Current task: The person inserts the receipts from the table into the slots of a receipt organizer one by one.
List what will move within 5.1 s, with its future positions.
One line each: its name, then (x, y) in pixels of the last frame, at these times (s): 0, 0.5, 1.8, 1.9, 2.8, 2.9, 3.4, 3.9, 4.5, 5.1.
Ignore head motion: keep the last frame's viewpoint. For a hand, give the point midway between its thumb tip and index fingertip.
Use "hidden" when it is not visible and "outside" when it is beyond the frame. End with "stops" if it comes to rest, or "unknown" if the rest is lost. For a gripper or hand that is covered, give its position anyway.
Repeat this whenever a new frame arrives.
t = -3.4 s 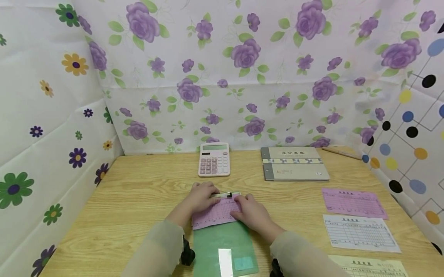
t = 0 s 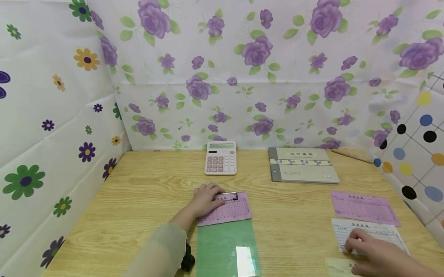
yellow receipt: (347, 269) (336, 265) (327, 260) (327, 261) (312, 260) (309, 257) (307, 249) (310, 241) (271, 225) (238, 225)
right hand: (341, 258) (346, 261) (342, 261) (342, 261) (329, 256) (325, 253) (319, 239) (311, 219) (277, 204) (247, 206)

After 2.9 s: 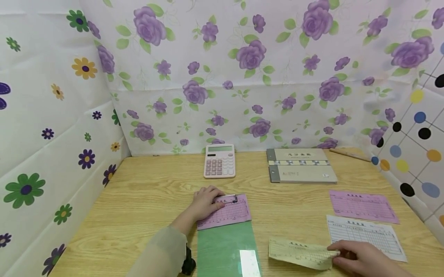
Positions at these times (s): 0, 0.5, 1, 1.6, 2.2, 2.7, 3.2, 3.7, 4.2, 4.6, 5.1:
yellow receipt: (302, 255) (300, 247) (301, 238) (263, 224) (234, 227) (226, 226) (224, 224) (224, 221) (222, 217) (222, 213) (222, 212)
right hand: (325, 252) (318, 239) (310, 218) (275, 204) (246, 208) (238, 209) (237, 209) (236, 207) (235, 204) (234, 201) (235, 200)

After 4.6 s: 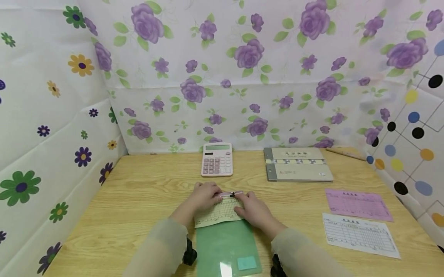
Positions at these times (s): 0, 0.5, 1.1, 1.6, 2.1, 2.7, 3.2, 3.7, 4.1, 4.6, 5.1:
white receipt: (360, 235) (360, 235) (360, 235) (360, 235) (360, 235) (360, 235) (360, 235) (356, 232) (359, 233) (358, 229) (349, 233)
right hand: (232, 199) (232, 198) (233, 201) (243, 204) (263, 204) (297, 206) (329, 215) (361, 226) (372, 234) (371, 234) (362, 231)

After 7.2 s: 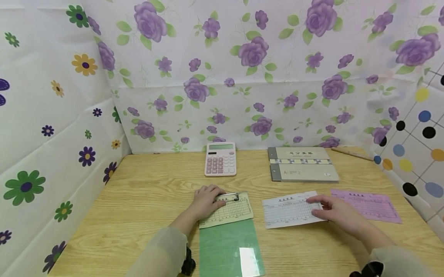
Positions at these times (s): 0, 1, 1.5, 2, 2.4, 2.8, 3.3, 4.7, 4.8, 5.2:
white receipt: (293, 210) (253, 215) (240, 218) (232, 221) (230, 221) (229, 220) (224, 219) (223, 212) stops
right hand: (304, 203) (264, 206) (251, 209) (241, 208) (241, 208) (239, 209) (236, 206) (235, 201) stops

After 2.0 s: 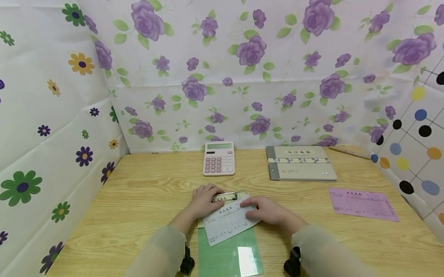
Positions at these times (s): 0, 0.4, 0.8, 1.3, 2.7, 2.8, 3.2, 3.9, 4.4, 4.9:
white receipt: (230, 220) (229, 220) (228, 219) (223, 218) (222, 212) (221, 211) (222, 211) stops
right hand: (240, 208) (239, 207) (237, 208) (235, 205) (233, 200) (233, 200) (234, 202) (254, 203) (291, 196) (326, 193)

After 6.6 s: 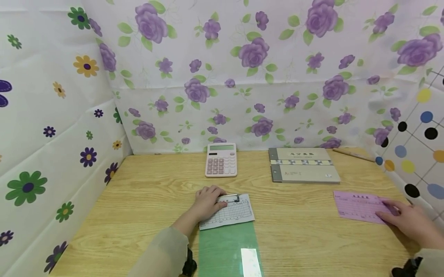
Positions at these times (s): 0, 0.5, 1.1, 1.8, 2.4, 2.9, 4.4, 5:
pink receipt: (365, 208) (344, 208) (339, 208) (339, 208) (317, 199) (279, 205) (229, 227) (228, 223)
right hand: (373, 204) (368, 203) (352, 205) (349, 202) (330, 191) (290, 194) (240, 211) (237, 212)

